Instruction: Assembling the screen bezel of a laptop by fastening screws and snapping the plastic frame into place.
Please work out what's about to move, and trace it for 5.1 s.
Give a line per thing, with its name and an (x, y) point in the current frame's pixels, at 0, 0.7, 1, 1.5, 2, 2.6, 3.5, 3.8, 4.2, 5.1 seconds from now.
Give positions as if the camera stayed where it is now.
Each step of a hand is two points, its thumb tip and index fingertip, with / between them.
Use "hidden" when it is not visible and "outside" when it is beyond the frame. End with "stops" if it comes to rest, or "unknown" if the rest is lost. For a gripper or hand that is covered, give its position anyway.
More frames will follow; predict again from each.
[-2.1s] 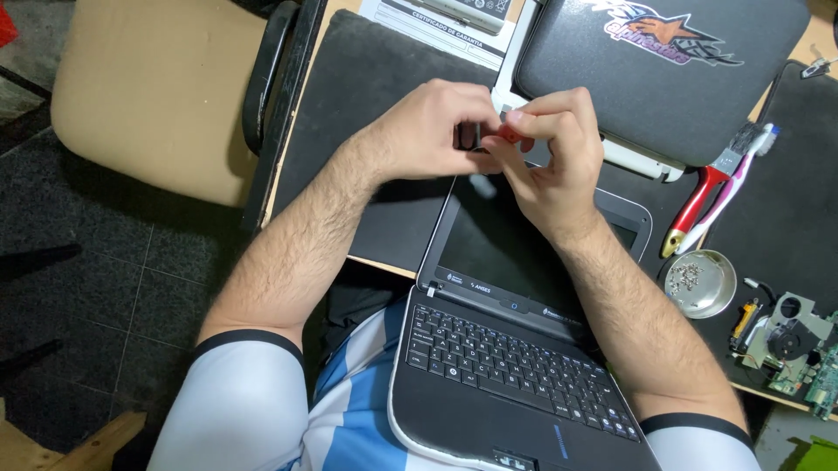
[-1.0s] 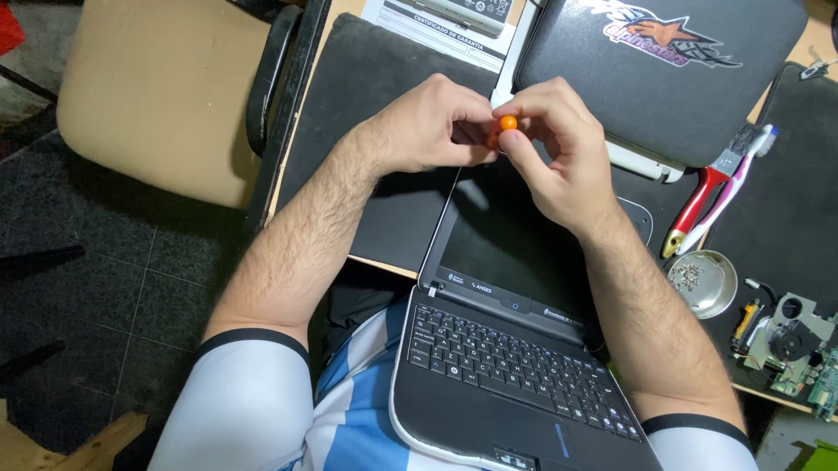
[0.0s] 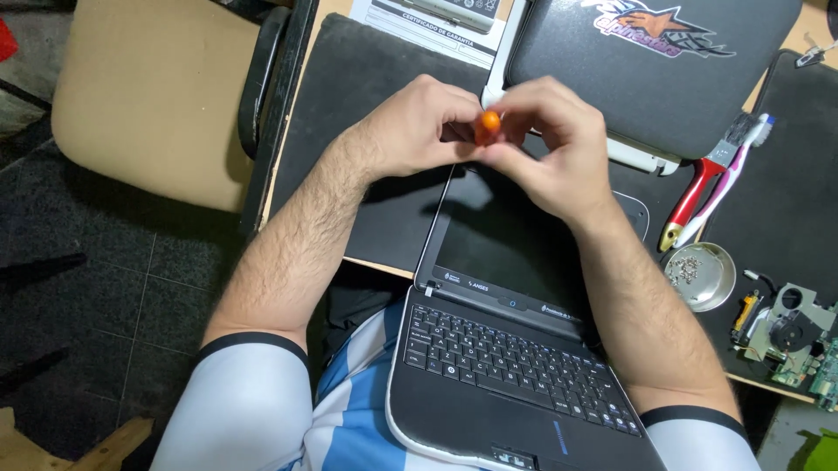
orange-red screwdriver: (487, 128) (484, 129) (481, 136) (487, 133) (485, 134) (485, 139) (778, 279) (767, 281) (765, 280) (655, 261)
left hand: (487, 153)/(486, 148) (480, 152)/(477, 151) (435, 140)/(477, 141) (457, 172)/(473, 152) (451, 168)/(469, 155) (456, 163)/(457, 161) (432, 287)/(452, 188) (447, 285)/(459, 191) (450, 286)/(455, 192) (450, 282)/(468, 198)
right hand: (474, 151)/(488, 114) (487, 126)/(483, 116) (479, 150)/(485, 122) (476, 148)/(493, 115) (481, 144)/(491, 114) (485, 147)/(486, 115) (737, 272)/outside (728, 276)/(820, 280) (727, 275)/(817, 280) (621, 271)/(705, 243)

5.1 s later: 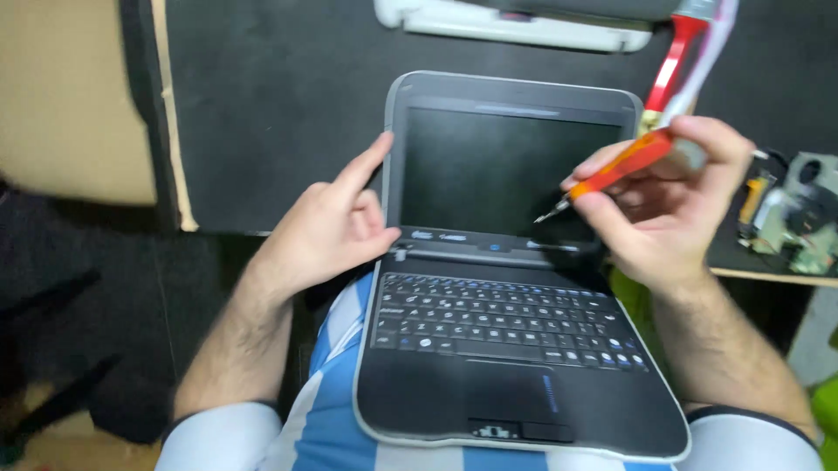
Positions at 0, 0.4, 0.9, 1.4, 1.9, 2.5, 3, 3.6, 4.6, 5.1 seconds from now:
orange-red screwdriver: (613, 170) (425, 184) (419, 197) (418, 203) (419, 207) (406, 250) (404, 260) (401, 253) stops
tiny silver screw: (537, 221) (405, 244) (399, 246) (400, 247) (400, 249) hidden hidden hidden hidden hidden
left hand: (393, 237)/(393, 135) (392, 236)/(395, 154) (401, 247)/(399, 155) (405, 247)/(400, 155) (402, 248)/(400, 156) (392, 243)/(398, 155) (397, 200)/(386, 162) (397, 204)/(388, 158) (400, 217)/(388, 160) (401, 223)/(388, 159)
right hand: (578, 189)/(670, 135) (422, 215)/(425, 142) (417, 223)/(418, 161) (416, 230)/(416, 170) (417, 232)/(418, 176) (418, 265)/(415, 252) (411, 266)/(431, 274) (411, 266)/(432, 275) (406, 262)/(436, 272) (412, 260)/(419, 263)

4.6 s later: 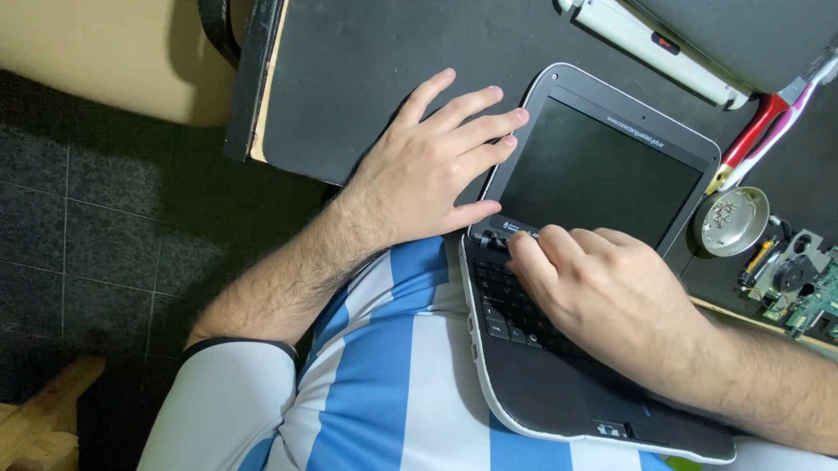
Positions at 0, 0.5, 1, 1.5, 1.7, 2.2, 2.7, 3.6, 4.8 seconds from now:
orange-red screwdriver: (509, 243) (511, 245) (513, 247) hidden hidden hidden hidden (788, 307) (782, 250)
left hand: (495, 205)/(509, 145) (494, 212)/(510, 144) (496, 211)/(509, 146) (495, 211)/(509, 145) (494, 211)/(510, 145) (494, 209)/(517, 142) (493, 209)/(516, 143) (558, 153)/(572, 121) (629, 280)/(649, 265)
right hand: (511, 254)/(547, 270) (524, 254)/(530, 258) (507, 254)/(555, 270) (526, 253)/(535, 260) (505, 254)/(551, 274) (543, 248)/(550, 274) (522, 250)/(546, 280) (808, 306)/(768, 292) (760, 219)/(799, 243)

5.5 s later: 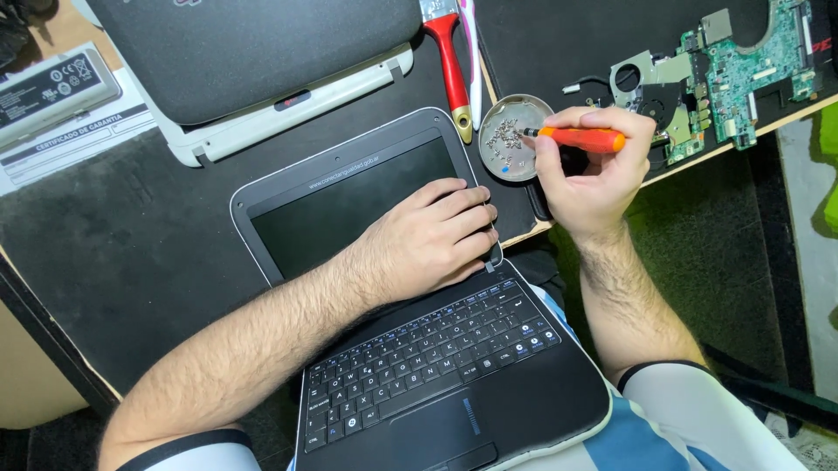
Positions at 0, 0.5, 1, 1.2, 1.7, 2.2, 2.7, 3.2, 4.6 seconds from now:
orange-red screwdriver: (576, 137) (613, 157) (533, 223) stops
tiny silver screw: hidden (533, 171) (479, 261) stops
left hand: (489, 260)/(487, 238) (480, 270)/(486, 229) (478, 274)/(453, 265) (476, 275)/(453, 275) (475, 275)/(464, 273) stops
right hand: (536, 128)/(585, 122) (573, 151)/(627, 137) (501, 246)/(531, 195) (502, 244)/(527, 197) (501, 243)/(523, 196) stops

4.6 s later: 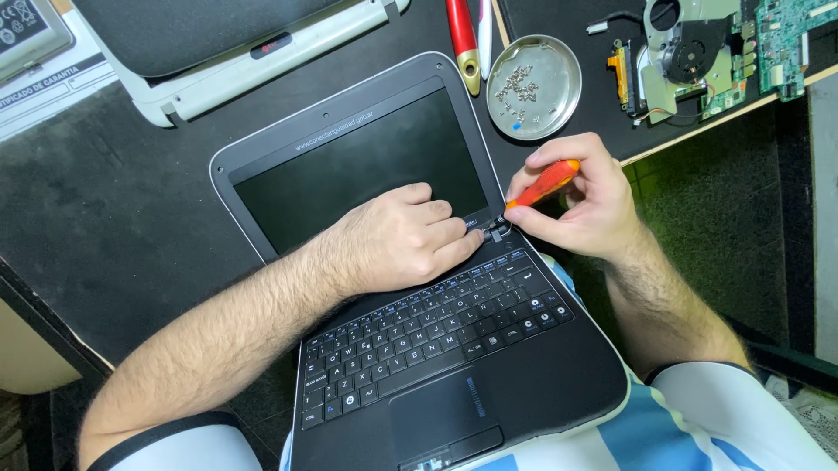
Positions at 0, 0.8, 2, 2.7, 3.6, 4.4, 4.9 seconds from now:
orange-red screwdriver: (538, 188) (537, 189) (536, 192) (496, 239) (491, 237) stops
left hand: (474, 243)/(466, 240) (472, 244)/(467, 239) (475, 246)/(466, 241) (466, 222)/(446, 243) stops
right hand: (507, 210)/(530, 164) (507, 209)/(532, 164) (506, 213)/(531, 170) (487, 257)/(546, 256) (499, 230)/(533, 248) (544, 229)/(530, 251) (542, 229)/(537, 254)

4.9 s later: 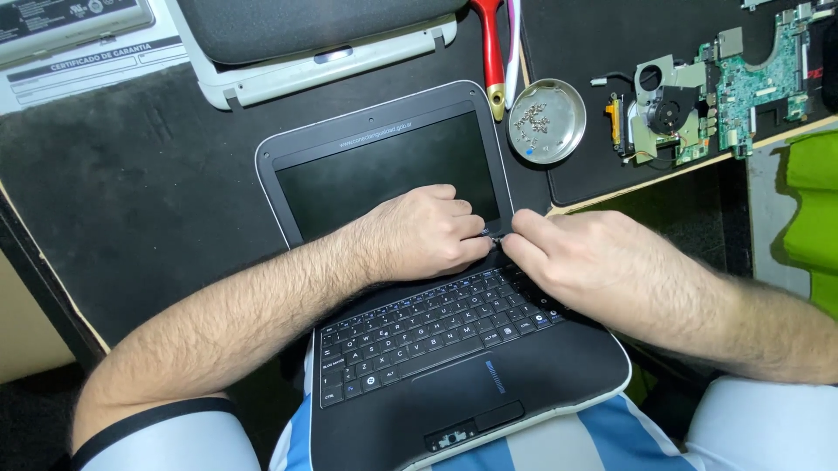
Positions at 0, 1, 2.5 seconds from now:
orange-red screwdriver: (501, 242) hidden (592, 89)
left hand: (483, 233)/(457, 249) (483, 235)/(460, 248) (456, 230)/(428, 244)
right hand: (549, 240)/(544, 261) (541, 239)/(535, 256) (581, 89)/(594, 92)

